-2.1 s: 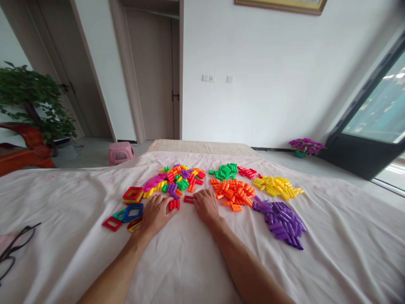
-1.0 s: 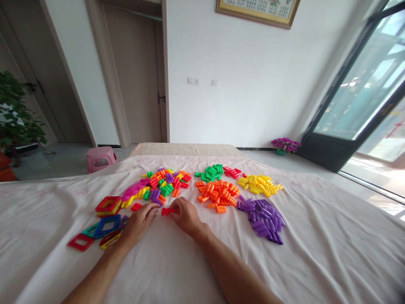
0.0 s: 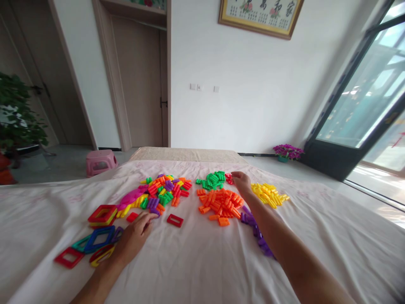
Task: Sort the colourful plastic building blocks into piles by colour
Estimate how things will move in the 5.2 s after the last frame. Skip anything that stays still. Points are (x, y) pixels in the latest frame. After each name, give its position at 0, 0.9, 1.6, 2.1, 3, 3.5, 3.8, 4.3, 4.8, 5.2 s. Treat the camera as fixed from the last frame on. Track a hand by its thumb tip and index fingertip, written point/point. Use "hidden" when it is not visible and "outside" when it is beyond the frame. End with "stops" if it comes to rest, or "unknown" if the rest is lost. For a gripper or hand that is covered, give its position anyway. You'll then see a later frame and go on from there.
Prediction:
red block: (185, 193) (186, 195) (228, 179) hidden hidden hidden hidden hidden hidden hidden
red block: (187, 186) (187, 186) (187, 186) (183, 188) (193, 191) (188, 194) (188, 202) (194, 192) hidden hidden
left hand: (151, 223)/(157, 218) (144, 221)/(150, 220) stops
right hand: (230, 179)/(227, 175) (187, 197)/(189, 195) (232, 180)/(229, 177) (188, 192)/(185, 184) (210, 184)/(207, 183) (190, 193)/(191, 192) (196, 193)/(195, 189) (194, 194)/(190, 189) (243, 185)/(240, 183) (247, 191)/(245, 191)

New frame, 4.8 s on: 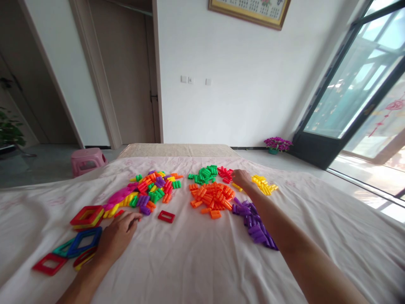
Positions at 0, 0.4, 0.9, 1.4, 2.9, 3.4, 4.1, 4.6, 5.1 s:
red block: (168, 187) (168, 187) (168, 187) (166, 184) (228, 171) hidden hidden hidden hidden
red block: hidden hidden hidden hidden (145, 214) (149, 217) (204, 177) hidden hidden
left hand: (137, 220)/(141, 217) (136, 221)/(140, 218) (135, 219)/(141, 217) (134, 219)/(141, 217) (140, 218)/(142, 213) (144, 220)/(145, 215) (130, 215)/(132, 213) (127, 217)/(130, 213) (126, 218)/(131, 213)
right hand: (235, 177)/(232, 176) (239, 183)/(237, 184) (217, 178)/(212, 176) (166, 191)/(166, 182) (229, 173)/(229, 167) (164, 210)/(161, 204) (207, 178)/(206, 180) (212, 179)/(209, 176) (164, 206)/(164, 202)

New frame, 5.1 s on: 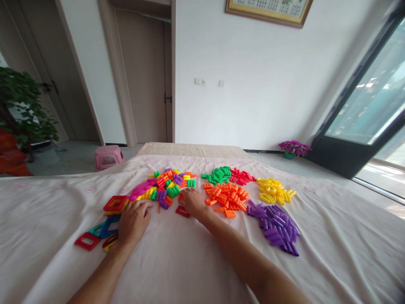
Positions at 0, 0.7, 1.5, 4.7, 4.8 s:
orange block: (181, 198) (226, 183) hidden hidden hidden
flat magenta plastic toy: (142, 188) (142, 188) (142, 188) (174, 172) (171, 173)
left hand: (148, 209)/(152, 206) (149, 210)/(152, 207) (149, 209)/(153, 207) (165, 176)/(168, 174) (161, 174)/(165, 175)
right hand: (181, 202)/(181, 198) (227, 186)/(226, 177) (172, 209)/(166, 204) (188, 203)/(186, 208) (188, 204)/(186, 209)

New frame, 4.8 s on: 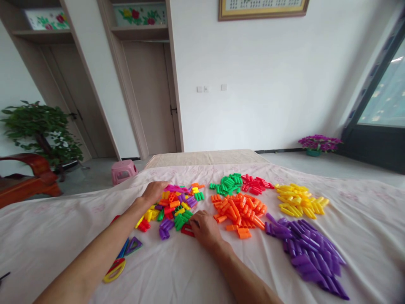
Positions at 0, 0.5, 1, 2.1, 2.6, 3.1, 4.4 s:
flat magenta plastic toy: (173, 187) (200, 180) (189, 191) (182, 184) (101, 209) (80, 234) (80, 234)
purple block: hidden hidden hidden hidden (189, 217) (188, 217) (245, 201)
left hand: (163, 189)/(168, 189) (191, 178)/(192, 178) (180, 189)/(184, 192) (171, 185)/(176, 184) (85, 215)/(92, 206) (105, 230)/(114, 213) (148, 227)/(150, 218)
right hand: (193, 222)/(191, 228) (195, 222)/(190, 226) (193, 222)/(189, 225) (193, 221)/(189, 223) (194, 222)/(191, 212) (194, 221)/(189, 215) (246, 207)/(244, 202)

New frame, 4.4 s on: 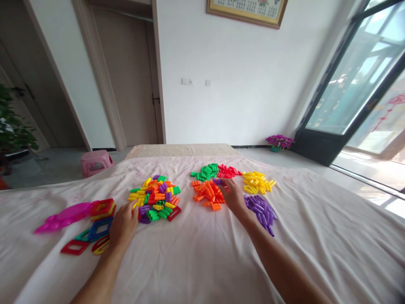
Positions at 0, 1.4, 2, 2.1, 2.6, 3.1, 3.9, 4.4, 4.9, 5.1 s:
orange block: (175, 201) (173, 200) (218, 180) (219, 180) hidden hidden hidden hidden hidden hidden
green block: (177, 190) (177, 190) (177, 190) (177, 190) (177, 190) (175, 190) (201, 168) hidden hidden hidden
yellow block: (170, 205) (170, 205) (170, 205) (170, 205) (170, 205) (170, 205) (170, 205) (170, 205) (169, 203) (176, 192)
left hand: (135, 207)/(136, 200) (135, 208)/(137, 200) (135, 208)/(138, 200) (135, 208)/(138, 200) (134, 208)/(137, 200) (134, 208)/(138, 200) (134, 207)/(138, 200) (131, 206)/(136, 198) (105, 203)/(100, 198) (114, 202)/(108, 199)
right hand: (219, 185)/(218, 182) (175, 203)/(174, 198) (221, 184)/(218, 179) (224, 185)/(220, 181) (213, 181)/(209, 179) (176, 194)/(175, 187) (202, 170)/(201, 165) (171, 204)/(170, 206) (172, 205)/(169, 202) (179, 194)/(175, 189)

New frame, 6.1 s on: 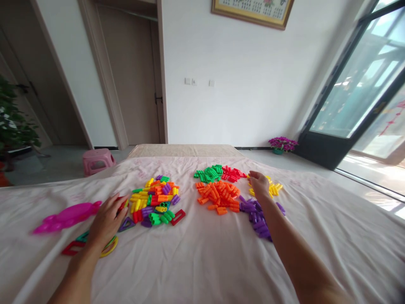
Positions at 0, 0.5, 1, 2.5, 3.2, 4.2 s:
green block: (168, 217) (168, 217) (168, 217) (168, 216) (202, 185) hidden
right hand: (252, 179)/(251, 172) (181, 202)/(174, 196) (177, 199)/(178, 199) (167, 227)/(168, 212) (203, 187)/(202, 186) (178, 225)/(178, 220)

